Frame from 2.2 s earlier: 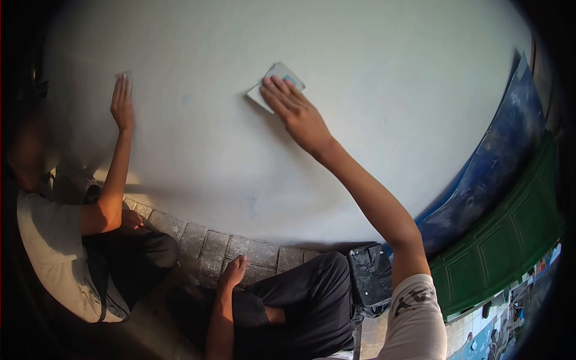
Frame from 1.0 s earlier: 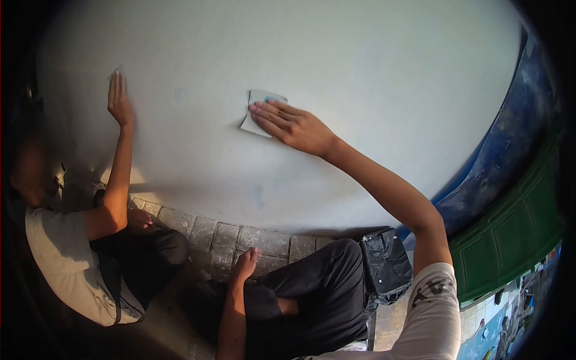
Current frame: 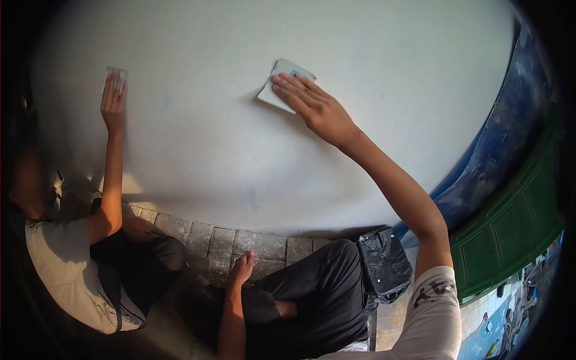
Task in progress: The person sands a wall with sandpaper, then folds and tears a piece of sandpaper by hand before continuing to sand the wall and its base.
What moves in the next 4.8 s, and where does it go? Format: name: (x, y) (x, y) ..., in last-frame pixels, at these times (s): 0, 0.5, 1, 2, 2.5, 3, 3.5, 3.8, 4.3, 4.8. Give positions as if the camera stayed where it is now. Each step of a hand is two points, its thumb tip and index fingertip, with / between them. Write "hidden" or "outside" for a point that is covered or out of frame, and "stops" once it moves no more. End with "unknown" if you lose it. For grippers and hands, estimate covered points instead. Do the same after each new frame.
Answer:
folded sandpaper sheet with pale backing: (285, 85) (291, 85) (281, 82) (259, 84) (271, 70) (260, 81) (245, 93) (253, 89) (272, 103) (290, 110)
right hand: (295, 110)/(278, 92) (299, 110)/(282, 89) (292, 100)/(277, 82) (268, 110)/(252, 92) (279, 95)/(262, 74) (272, 100)/(256, 81) (258, 110)/(244, 92) (262, 111)/(244, 95) (288, 112)/(271, 93) (303, 125)/(284, 107)

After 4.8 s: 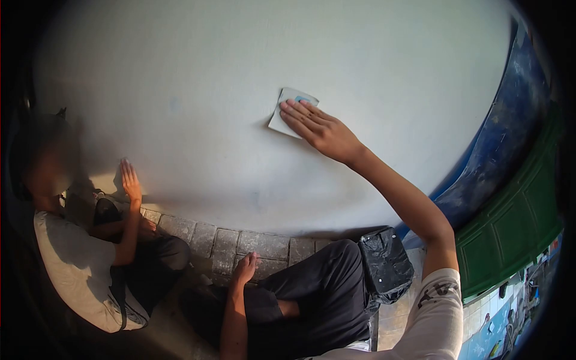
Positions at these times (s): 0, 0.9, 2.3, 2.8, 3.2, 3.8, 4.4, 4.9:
folded sandpaper sheet with pale backing: (292, 112) (330, 98) (324, 125) (317, 133) (332, 111) (331, 120) (309, 125) (318, 113)
right hand: (305, 127)/(287, 110) (338, 116)/(325, 94) (339, 135)/(317, 120) (333, 142)/(308, 131) (340, 127)/(325, 107) (344, 134)/(327, 117) (314, 140)/(301, 121) (321, 136)/(309, 116)

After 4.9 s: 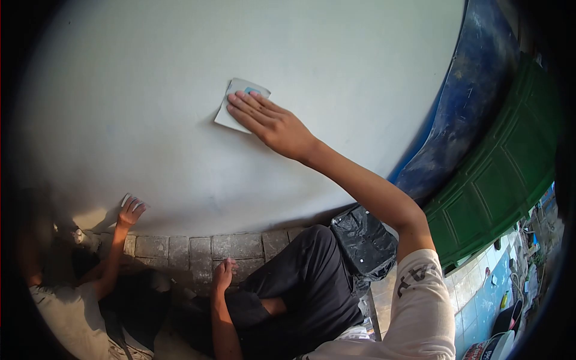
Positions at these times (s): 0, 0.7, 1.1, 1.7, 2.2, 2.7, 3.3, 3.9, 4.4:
folded sandpaper sheet with pale backing: (241, 104) (250, 82) (249, 117) (247, 146) (246, 153) (238, 146) (233, 146) (239, 152) (238, 137)
right hand: (251, 128)/(232, 110) (258, 106)/(237, 84) (265, 132)/(240, 119) (265, 156)/(241, 145) (264, 162)/(241, 153) (254, 156)/(232, 144) (249, 163)/(227, 150) (254, 164)/(231, 154) (253, 153)/(230, 141)

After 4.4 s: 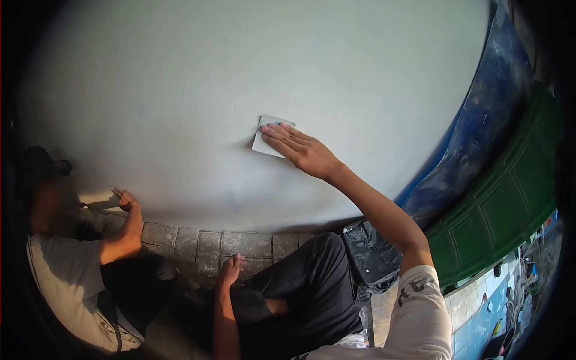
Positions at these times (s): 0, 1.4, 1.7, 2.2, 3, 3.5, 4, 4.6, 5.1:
folded sandpaper sheet with pale backing: (273, 136) (269, 136) (263, 136) (259, 147) (260, 142) (262, 138) (262, 134) (257, 150) (264, 146)
right hand: (285, 153)/(265, 139) (281, 154)/(263, 138) (275, 151)/(257, 133) (272, 158)/(252, 146) (275, 156)/(256, 142) (273, 154)/(256, 139) (274, 153)/(253, 138) (273, 159)/(250, 150) (277, 155)/(259, 139)

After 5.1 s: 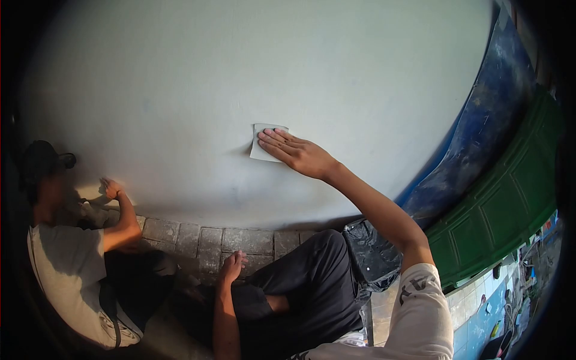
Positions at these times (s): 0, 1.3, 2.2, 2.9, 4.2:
folded sandpaper sheet with pale backing: (269, 142) (270, 148) (265, 150) (260, 147) (224, 112)
right hand: (282, 151)/(264, 135) (286, 158)/(265, 145) (277, 162)/(259, 148) (272, 157)/(256, 144) (238, 124)/(227, 112)

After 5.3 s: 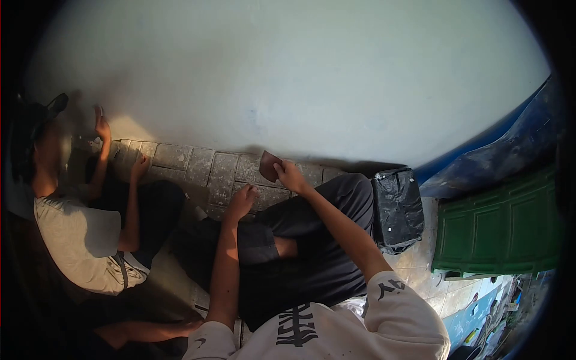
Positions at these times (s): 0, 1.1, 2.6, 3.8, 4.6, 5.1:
folded sandpaper sheet with pale backing: (270, 166) (269, 166) (264, 172) (269, 166) (261, 175) (259, 178)
left hand: (254, 188)/(256, 190) (254, 188)/(257, 190) (263, 186)/(251, 172) (259, 192)/(257, 190) (256, 188)/(249, 174) (261, 193)/(255, 179)
right hand: (274, 166)/(274, 165) (274, 167)/(275, 166) (263, 178)/(259, 169) (269, 167)/(269, 163) (266, 178)/(262, 172) (261, 185)/(257, 179)

